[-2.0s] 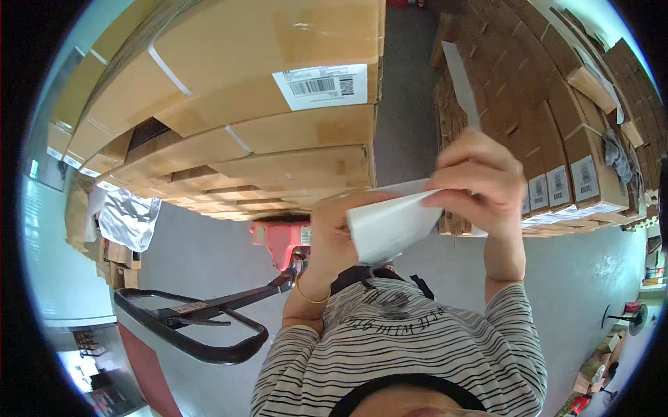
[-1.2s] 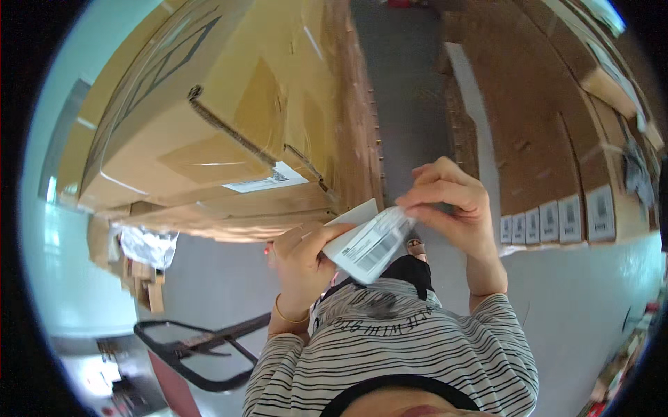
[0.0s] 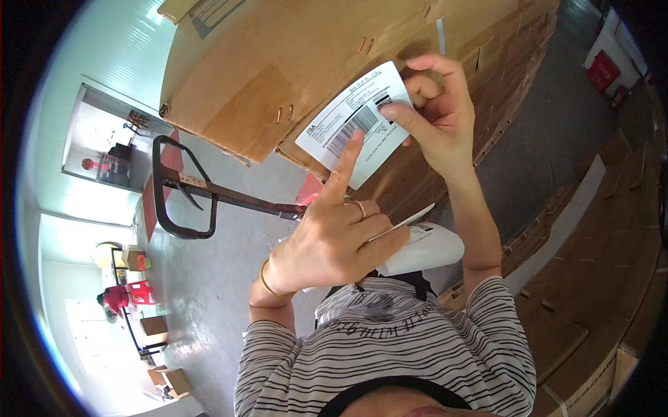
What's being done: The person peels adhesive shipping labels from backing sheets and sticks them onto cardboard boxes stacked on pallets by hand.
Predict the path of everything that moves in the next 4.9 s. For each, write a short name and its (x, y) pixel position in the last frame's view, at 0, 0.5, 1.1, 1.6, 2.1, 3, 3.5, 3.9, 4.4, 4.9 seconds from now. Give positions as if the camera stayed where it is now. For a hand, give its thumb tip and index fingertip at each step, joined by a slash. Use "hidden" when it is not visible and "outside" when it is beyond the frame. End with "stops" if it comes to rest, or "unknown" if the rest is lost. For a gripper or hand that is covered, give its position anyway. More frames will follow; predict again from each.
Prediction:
white label backing strip: (423, 247) (413, 235) (405, 267) (372, 300) (335, 307) (575, 186) (595, 109) (603, 59) (596, 28) (582, 10)
barcode shipping label: (353, 125) (348, 116) (335, 118) (348, 122) (352, 108) (343, 130) (343, 130) (343, 130) hidden hidden
barcode shipping label: hidden hidden hidden hidden hidden hidden (603, 92) (608, 48) (599, 21) hidden
left hand: (387, 230)/(396, 234) (372, 211)/(377, 217) (376, 256)/(385, 252) (332, 286)/(349, 286) (307, 298)/(314, 287) (551, 180)/(554, 168) (586, 90)/(587, 84) (600, 50)/(599, 45) (590, 25)/(588, 19) (577, 7)/outside
right hand: (385, 108)/(411, 62) (374, 110)/(401, 63) (414, 100)/(372, 92) (369, 132)/(368, 87) (307, 175)/(363, 98) (603, 169)/(606, 165) (612, 97)/(611, 89) (610, 56)/(612, 57) (599, 23)/(599, 18) unknown

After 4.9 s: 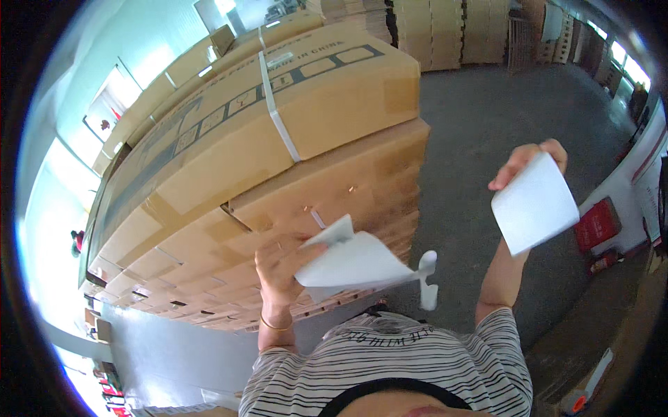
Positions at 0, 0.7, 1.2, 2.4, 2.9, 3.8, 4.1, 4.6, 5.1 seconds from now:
white label backing strip: (355, 263) (422, 224) (424, 205) (416, 192) (440, 238) (422, 195) (436, 187) (449, 191) (465, 141)
barcode shipping label: (534, 203) (389, 111) (383, 110) (362, 120) stops
barcode shipping label: hidden hidden hidden hidden (443, 231) (419, 198) (436, 193) (489, 127) (376, 96)
left hand: (323, 260)/(322, 244) (393, 207)/(402, 205) (389, 184)/(401, 180) (400, 200)/(397, 190) (408, 222)/(407, 211) (409, 208)/(399, 192) (428, 197)/(414, 188) (433, 207)/(426, 203) (445, 148)/(448, 142)
right hand: (539, 186)/(541, 147) (410, 112)/(432, 82) (400, 113)/(424, 83) (469, 200)/(444, 166) (498, 187)/(479, 167) (441, 185)/(441, 164) (452, 180)/(447, 160) (477, 95)/(475, 92) (374, 88)/(367, 58)

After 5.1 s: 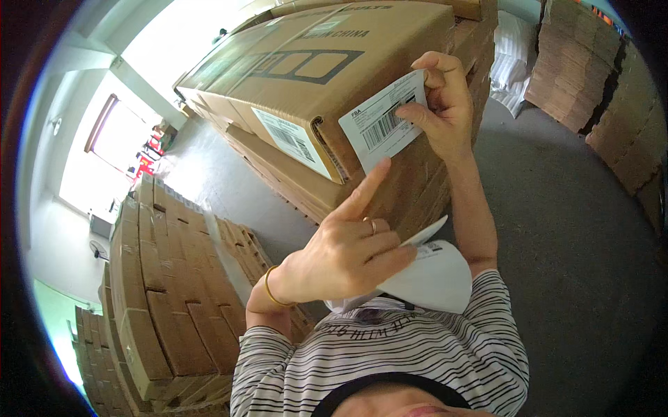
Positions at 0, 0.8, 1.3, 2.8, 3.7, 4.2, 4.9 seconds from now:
white label backing strip: (428, 275) (429, 238) (407, 279) (288, 265) (286, 251) (294, 267) (314, 256)
barcode shipping label: (382, 120) (370, 113) (358, 123) hidden hidden hidden hidden
barcode shipping label: hidden hidden hidden (273, 253) (312, 290) (308, 205) (322, 195)
left hand: (393, 251)/(403, 251) (391, 211)/(397, 212) (370, 266)/(377, 264) (290, 246)/(292, 240) (273, 220)/(274, 222) (299, 237)/(296, 240) (317, 227)/(316, 227)
right hand: (394, 108)/(418, 61) (377, 110)/(407, 64) (376, 120)/(388, 58) (305, 266)/(313, 258) (352, 276)/(387, 277) (345, 218)/(374, 224) (342, 202)/(368, 214)

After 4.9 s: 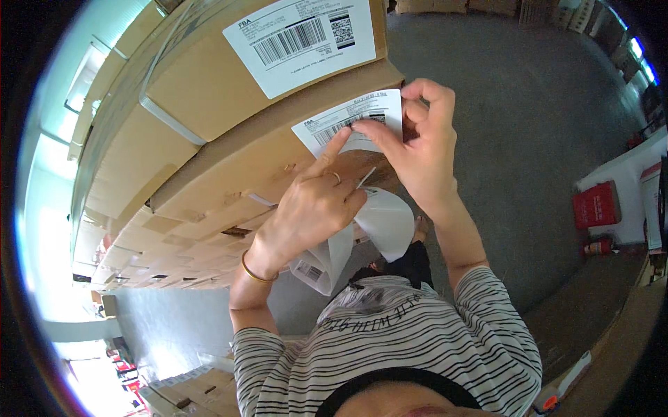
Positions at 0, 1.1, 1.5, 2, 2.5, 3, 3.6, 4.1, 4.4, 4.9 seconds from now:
white label backing strip: (378, 224) (346, 308) (354, 299) (334, 297) (343, 309) (385, 214) (478, 146) (465, 136) (458, 139) (452, 147)
barcode shipping label: hidden hidden hidden (306, 290) (335, 321) (555, 134) (394, 61) (384, 59) (378, 61) (369, 62)
left hand: (346, 199)/(347, 200) (327, 278)/(323, 271) (339, 284)/(320, 271) (292, 281)/(287, 272) (326, 296)/(321, 288) (335, 255)/(328, 245) (444, 153)/(451, 152) (432, 136)/(432, 136) (421, 141)/(427, 140) (418, 149)/(420, 143)
right hand: (365, 121)/(407, 92) (360, 298)/(345, 251) (346, 238)/(352, 227) (337, 261)/(335, 224) (368, 268)/(366, 253) (541, 91)/(529, 79) (360, 68)/(343, 43) (350, 68)/(340, 47) (351, 69)/(339, 48) (349, 86)/(332, 48)

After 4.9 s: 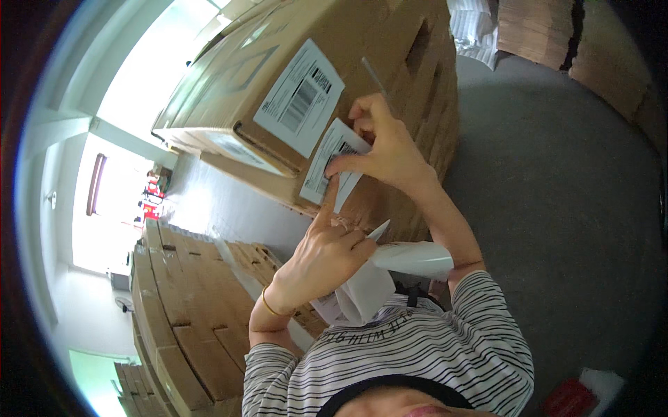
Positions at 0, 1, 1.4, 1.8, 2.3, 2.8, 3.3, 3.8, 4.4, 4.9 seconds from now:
white label backing strip: (391, 269) (364, 314) (333, 324) (326, 323) (319, 315) (293, 289) (226, 283) (302, 289) (452, 286) (573, 212)
barcode shipping label: hidden hidden hidden hidden hidden hidden hidden hidden (460, 322) (581, 252)
left hand: (358, 247)/(365, 245) (332, 309)/(339, 298) (308, 311)/(309, 305) (300, 304)/(301, 299) (314, 305)/(314, 299) (255, 264)/(248, 260) (169, 275)/(162, 271) (232, 289)/(215, 270) (448, 308)/(434, 277) (563, 244)/(578, 231)
right hand: (333, 167)/(356, 117) (348, 188)/(353, 111) (331, 219)/(362, 143) (325, 202)/(362, 153) (327, 312)/(328, 302) (339, 329)/(343, 320) (313, 304)/(307, 241) (329, 294)/(333, 290) (481, 326)/(471, 309) (593, 244)/(602, 218)

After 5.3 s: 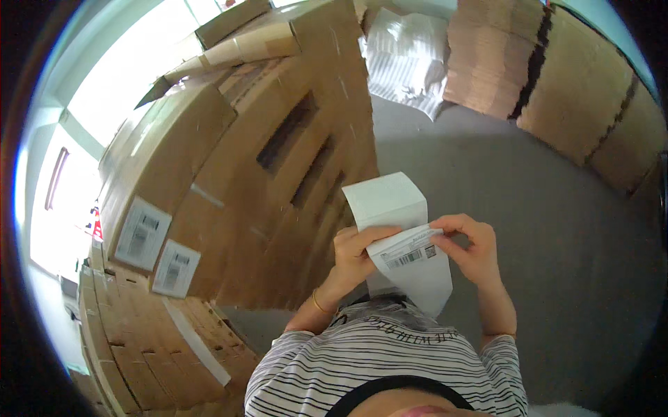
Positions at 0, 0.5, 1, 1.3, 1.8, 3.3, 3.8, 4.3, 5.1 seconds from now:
white label backing strip: (397, 235) (382, 114) (383, 90) (393, 86) (408, 64) (378, 51) (374, 53) (375, 30) (389, 37)
barcode shipping label: (409, 255) (472, 84) (417, 21) (397, 23) (368, 21) (353, 4) stops
left hand: (399, 243)/(399, 227) (367, 116)/(363, 104) (381, 100)/(370, 91) (395, 95)/(362, 98) (399, 68)/(394, 59) (378, 53)/(369, 46) (369, 61)/(347, 45) (377, 49)/(373, 42) (400, 41)/(393, 37)
right hand: (436, 239)/(436, 223) (483, 66)/(480, 57) (418, 20)/outside (397, 24)/(393, 11) (370, 20)/(373, 12) (365, 26)/(361, 8) (359, 14)/outside (390, 20)/(387, 14) (396, 33)/(391, 29)

